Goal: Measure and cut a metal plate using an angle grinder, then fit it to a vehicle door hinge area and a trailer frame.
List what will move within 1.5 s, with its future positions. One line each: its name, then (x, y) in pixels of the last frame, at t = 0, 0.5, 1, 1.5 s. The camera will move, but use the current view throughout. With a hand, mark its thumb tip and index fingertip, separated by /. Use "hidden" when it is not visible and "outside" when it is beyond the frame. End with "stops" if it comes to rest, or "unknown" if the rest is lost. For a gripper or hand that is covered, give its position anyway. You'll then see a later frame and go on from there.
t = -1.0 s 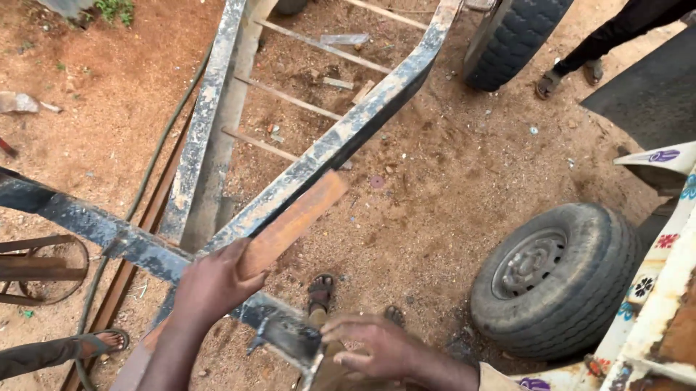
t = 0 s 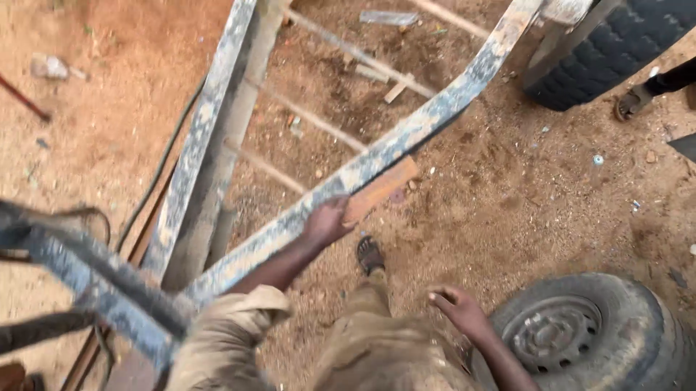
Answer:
rusty flat metal plate: (368, 198) (372, 151) (351, 131) (368, 94)
left hand: (357, 229)/(348, 198) (370, 163)/(369, 130) (348, 148)/(342, 126) (352, 112)/(358, 86)
right hand: (431, 297)/(427, 293) (416, 207)/(411, 207) (403, 113)/(399, 113) (421, 69)/(421, 72)

